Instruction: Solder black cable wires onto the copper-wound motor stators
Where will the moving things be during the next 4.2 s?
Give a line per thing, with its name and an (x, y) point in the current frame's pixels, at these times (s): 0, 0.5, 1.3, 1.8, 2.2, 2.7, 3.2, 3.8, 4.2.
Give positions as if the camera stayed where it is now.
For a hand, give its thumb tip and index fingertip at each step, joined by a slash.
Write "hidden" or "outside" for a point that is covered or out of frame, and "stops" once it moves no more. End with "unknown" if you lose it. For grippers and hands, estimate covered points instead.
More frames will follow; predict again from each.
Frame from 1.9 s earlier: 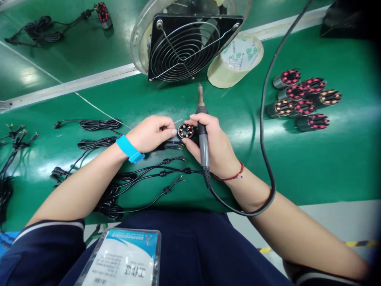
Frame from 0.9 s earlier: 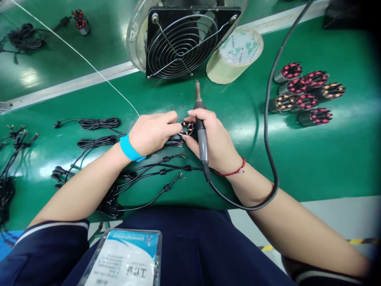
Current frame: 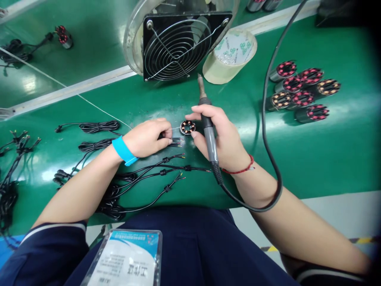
soldering iron: (208, 130) (211, 136) (210, 135) (252, 153) (242, 158) (240, 158) (239, 158) (241, 154) (242, 152)
silver solder wire: (104, 111) (97, 114) (97, 119) (96, 125) (101, 122) stops
left hand: (168, 140)/(167, 141) (175, 136)/(172, 139) (181, 136)/(178, 143) (168, 126)/(169, 129) (167, 127)/(170, 130) (168, 126)/(170, 129) stops
right hand: (192, 135)/(190, 111) (186, 131)/(191, 109) (182, 136)/(189, 113) (211, 139)/(214, 120) (205, 147)/(212, 134) (203, 148)/(211, 135) (206, 145)/(212, 130) (205, 142)/(208, 133) (207, 139)/(210, 124)

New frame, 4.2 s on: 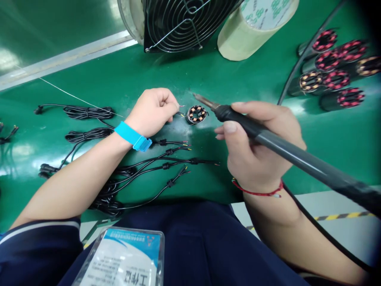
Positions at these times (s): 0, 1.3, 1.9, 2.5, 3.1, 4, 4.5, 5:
soldering iron: (274, 143) (208, 117) (212, 118) (243, 134) (263, 164) (263, 158) (266, 161) (257, 145)
silver solder wire: (89, 103) (89, 97) (93, 94) (92, 95) (95, 97) stops
left hand: (174, 109)/(175, 113) (172, 109)/(172, 109) (171, 115)/(174, 117) (170, 116)/(173, 118) (170, 116)/(172, 119) (177, 112)/(174, 117) (172, 115)/(173, 118) (172, 114)/(174, 118)
right hand: (224, 127)/(230, 108) (186, 116)/(186, 89) (189, 118)/(191, 90) (211, 117)/(209, 92) (212, 149)/(224, 136) (218, 141)/(225, 128) (219, 146)/(227, 133) unknown

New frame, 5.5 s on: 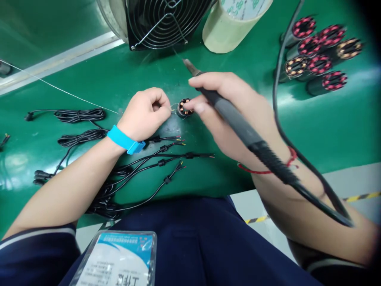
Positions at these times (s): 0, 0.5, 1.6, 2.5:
soldering iron: (235, 121) (196, 111) (206, 115) (246, 101)
silver solder wire: (86, 101) (86, 101) (89, 92) (92, 105)
bundled black cable: (80, 116) (81, 117) (81, 116) (97, 124)
pair of red and copper stators: hidden hidden (83, 14) (60, 32)
left hand: (164, 111)/(167, 114) (164, 111)/(167, 114) (172, 113)/(173, 118) (79, 48)/(61, 27)
right hand: (197, 109)/(188, 87) (183, 110)/(171, 89) (182, 112)/(181, 85) (215, 93)/(219, 66)

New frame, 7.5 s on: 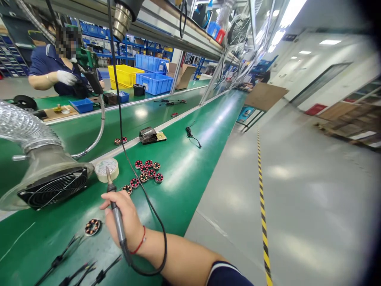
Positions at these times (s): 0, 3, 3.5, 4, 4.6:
soldering iron: (117, 216) hidden hidden (129, 192) (139, 192)
pair of red and copper stators: hidden hidden hidden outside (118, 194)

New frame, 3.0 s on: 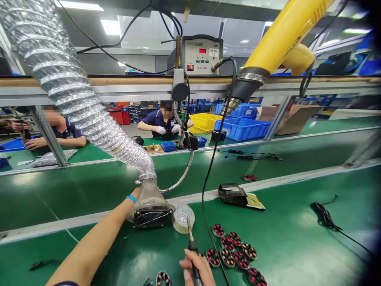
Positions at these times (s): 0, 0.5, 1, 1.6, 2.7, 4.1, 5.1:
soldering iron: hidden hidden (210, 269) (224, 282) outside outside outside
silver solder wire: (68, 232) (68, 232) (68, 232) (68, 232) (75, 226) (92, 233) (100, 229)
pair of red and copper stators: hidden hidden (98, 191) (190, 256) hidden (192, 272) (192, 272)

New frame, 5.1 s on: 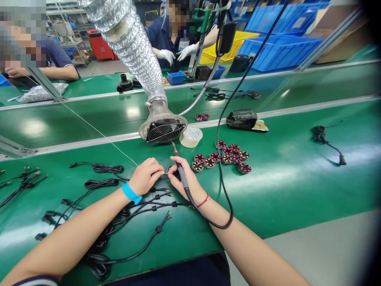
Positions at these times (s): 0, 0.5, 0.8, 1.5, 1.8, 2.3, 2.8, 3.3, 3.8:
soldering iron: (182, 175) (182, 173) (187, 175) (179, 174) (210, 187) (211, 206) (210, 207) (211, 207) (200, 191)
silver solder wire: (116, 147) (114, 152) (119, 153) (121, 154) (124, 153) (129, 152) stops
right hand: (170, 174)/(170, 159) (171, 173)/(171, 159) (176, 175)/(171, 161) (171, 172)/(166, 161) (188, 179)/(185, 168) (187, 191)/(191, 189) (186, 192)/(189, 188) (187, 192)/(190, 186) (182, 178)/(175, 169)

